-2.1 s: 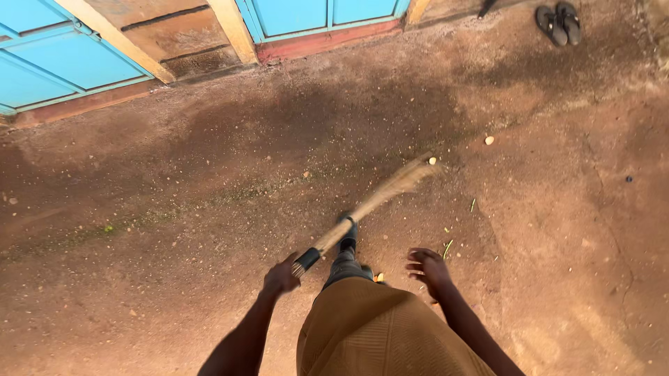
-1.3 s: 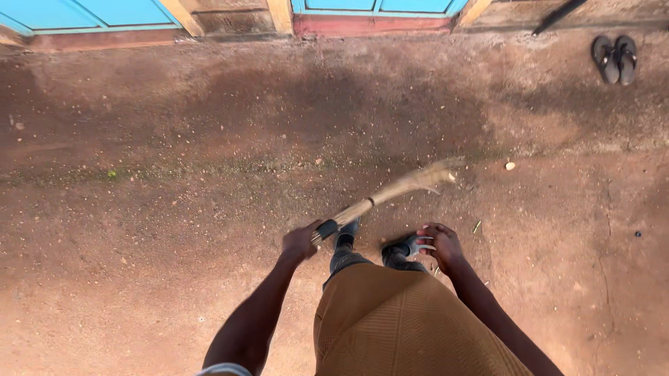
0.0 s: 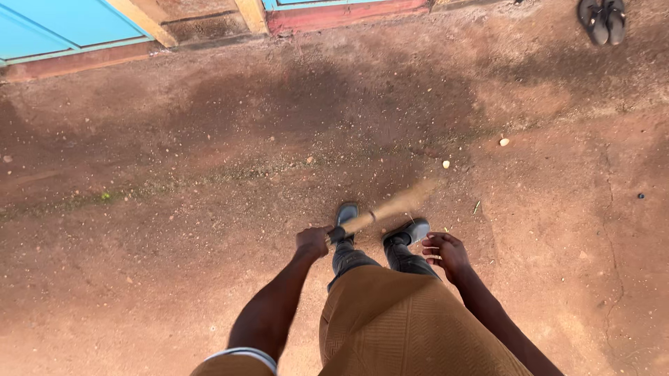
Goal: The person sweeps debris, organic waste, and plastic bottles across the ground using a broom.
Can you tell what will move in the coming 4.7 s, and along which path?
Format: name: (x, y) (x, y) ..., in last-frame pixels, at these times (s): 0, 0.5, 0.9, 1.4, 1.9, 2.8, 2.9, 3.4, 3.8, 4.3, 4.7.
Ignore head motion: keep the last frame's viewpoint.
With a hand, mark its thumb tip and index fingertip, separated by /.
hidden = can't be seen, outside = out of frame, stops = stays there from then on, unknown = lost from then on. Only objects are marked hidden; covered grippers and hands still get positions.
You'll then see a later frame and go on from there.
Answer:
straw hand broom: (376, 214) (278, 135) (368, 159) (285, 106) (314, 71) (365, 54) (397, 85) (365, 40) (436, 32) (423, 91) (437, 57)
left hand: (324, 247)/(331, 228) (312, 192)/(303, 185) (314, 216)/(316, 185) (320, 156)/(303, 146) (327, 144)/(309, 123) (368, 120)/(361, 101) (365, 129)/(365, 111) (362, 110)/(353, 84) (380, 85)/(383, 58) (387, 140)/(387, 123) (395, 112)/(378, 110)
right hand: (434, 240)/(429, 236) (434, 232)/(430, 227) (431, 211)/(426, 206) (437, 169)/(430, 168) (445, 116)/(439, 117) (442, 140)/(435, 141) (442, 144)/(436, 145) (444, 148)/(439, 147) (451, 148)/(445, 147) (441, 145)/(434, 145) (398, 109)/(405, 116)

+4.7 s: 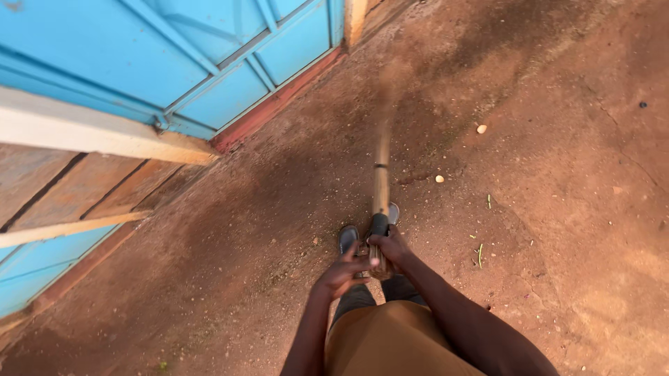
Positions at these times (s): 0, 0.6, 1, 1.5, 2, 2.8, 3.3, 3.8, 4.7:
straw hand broom: (382, 167) (493, 177) (448, 205) (502, 167) (486, 214) (444, 133) (369, 195) (474, 150) (475, 203)
round orange and cream peel: (439, 179) (439, 179) (439, 179) (439, 179) (439, 179) (530, 103) (521, 79) stops
pale oval peel: (481, 128) (481, 128) (481, 128) outside hidden hidden hidden (631, 166) (631, 166)
left hand: (371, 262)/(355, 244) (356, 213)/(355, 214) (378, 180)/(377, 183) (416, 109)/(414, 116) (467, 53)/(459, 62) (408, 83)/(404, 88) (451, 78)/(445, 84) (470, 90)/(466, 94) (497, 81)/(492, 86)
right hand: (372, 238)/(381, 232) (465, 239)/(469, 236) (485, 257)/(484, 254) (494, 242)/(507, 236) (407, 222)/(401, 234) (356, 150)/(387, 165) (373, 138)/(370, 160) (388, 113)/(400, 145) (398, 161)/(411, 193)

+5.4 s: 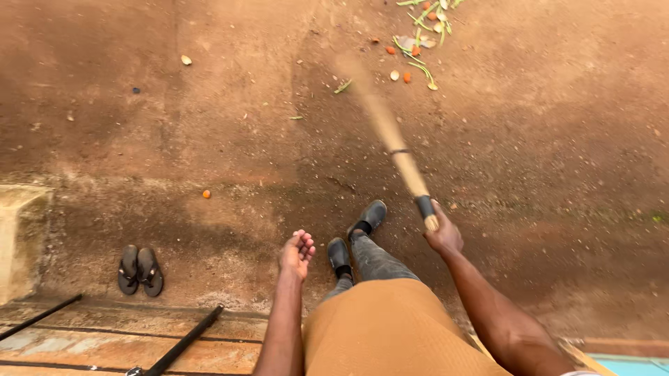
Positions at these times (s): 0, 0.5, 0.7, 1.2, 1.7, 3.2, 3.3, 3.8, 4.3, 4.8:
straw hand broom: (396, 147) (364, 147) (381, 132) (440, 139) (499, 107) (515, 49) (486, 60) (471, 34) (412, 41) (438, 52)
pile of green stalks and vegetable peels: (426, 29) (426, 29) (426, 29) (426, 29) (426, 29) (426, 29) (426, 29) outside outside outside
left hand: (297, 233)/(303, 232) (301, 230)/(306, 227) (309, 212)/(314, 210) (320, 196)/(326, 192) (352, 138)/(357, 139) (387, 76)/(391, 78) (381, 77)/(385, 79) (382, 70)/(387, 73) (362, 85)/(366, 86) (364, 86)/(369, 86)
right hand: (429, 234)/(437, 204) (419, 209)/(414, 178) (442, 209)/(437, 175) (451, 181)/(456, 176) (462, 159)/(474, 151) (485, 98)/(488, 100) (468, 99)/(468, 106) (493, 111)/(504, 87) (476, 101)/(470, 80) (447, 98)/(453, 79)

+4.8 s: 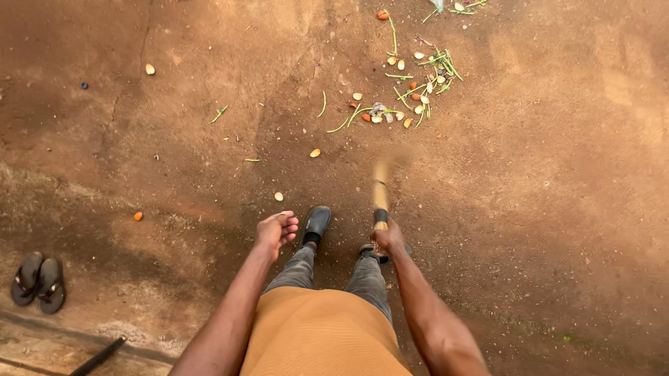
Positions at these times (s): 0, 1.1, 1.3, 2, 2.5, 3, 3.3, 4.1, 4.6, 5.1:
straw hand broom: (380, 185) (361, 153) (425, 173) (416, 184) (390, 164) (367, 183) (425, 185) (414, 198) (423, 182) (365, 153)
crumpled clear plastic wrapper: (378, 109) (319, 73) (310, 73) stops
left hand: (288, 215)/(294, 214) (289, 222)/(296, 220) (294, 213)/(301, 211) (300, 211)/(306, 210) (302, 211)/(309, 211) (302, 218)/(307, 217) (305, 209)/(312, 209) (295, 219)/(302, 218) (301, 208)/(308, 209) (305, 232)/(312, 230)
right hand: (376, 237)/(389, 215) (415, 244)/(418, 215) (396, 239)/(408, 227) (401, 259)/(423, 242) (420, 261)/(429, 230) (402, 253)/(412, 232) (410, 267)/(434, 246) (388, 240)/(407, 230) (403, 259)/(431, 237) (418, 226)/(416, 197)

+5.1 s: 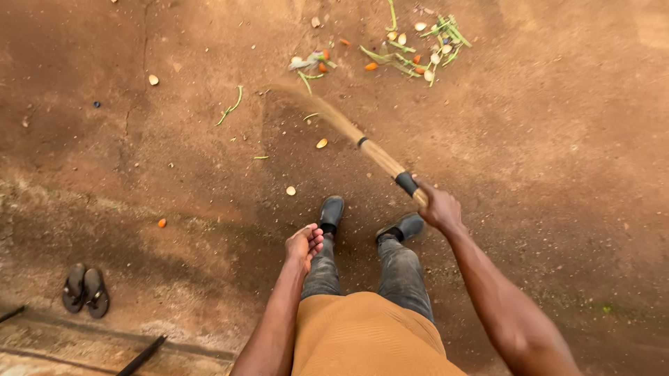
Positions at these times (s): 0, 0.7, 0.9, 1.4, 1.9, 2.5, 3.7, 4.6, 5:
straw hand broom: (360, 141) (462, 141) (443, 126) (502, 128) (415, 73) (448, 97) (489, 98) (402, 117) (411, 74)
pile of green stalks and vegetable peels: (429, 50) (484, 40) (446, 36) (446, 36) (446, 36) (455, 28) (454, 16) stops
left hand: (308, 227)/(314, 225) (395, 215)/(400, 212) (429, 197)/(433, 195) (481, 180)/(469, 185) (453, 149)/(438, 147) (472, 160)/(449, 150) (465, 155)/(448, 144) (411, 175)/(392, 158) (431, 153)/(406, 143)
right hand: (422, 210)/(418, 181) (495, 204)/(495, 179) (505, 205)/(503, 179) (554, 176)/(544, 168) (562, 156)/(551, 153) (582, 158)/(572, 155) (564, 144)/(553, 143) (532, 130)/(523, 129) (544, 141)/(533, 140)

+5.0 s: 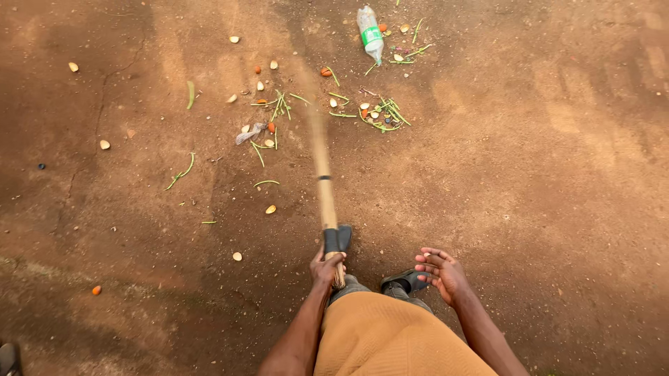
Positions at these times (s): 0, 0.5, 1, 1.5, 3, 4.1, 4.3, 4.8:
straw hand broom: (324, 178) (329, 149) (412, 168) (352, 134) (399, 153) (300, 103) (368, 128) (295, 111)
pile of green stalks and vegetable peels: (378, 112) (378, 112) (378, 112) (380, 84) (322, 33) stops
left hand: (339, 253)/(321, 239) (359, 195)/(349, 198) (399, 235)/(391, 229) (374, 181)/(370, 183) (377, 206)/(372, 205) (347, 164)/(339, 164) (363, 200)/(356, 195) (336, 180)/(328, 182)
right hand: (429, 255)/(423, 251) (453, 265)/(450, 259) (453, 246)/(450, 240) (487, 221)/(480, 215) (481, 186)/(471, 183) (490, 197)/(483, 193) (480, 196)/(471, 194) (464, 191)/(457, 189)

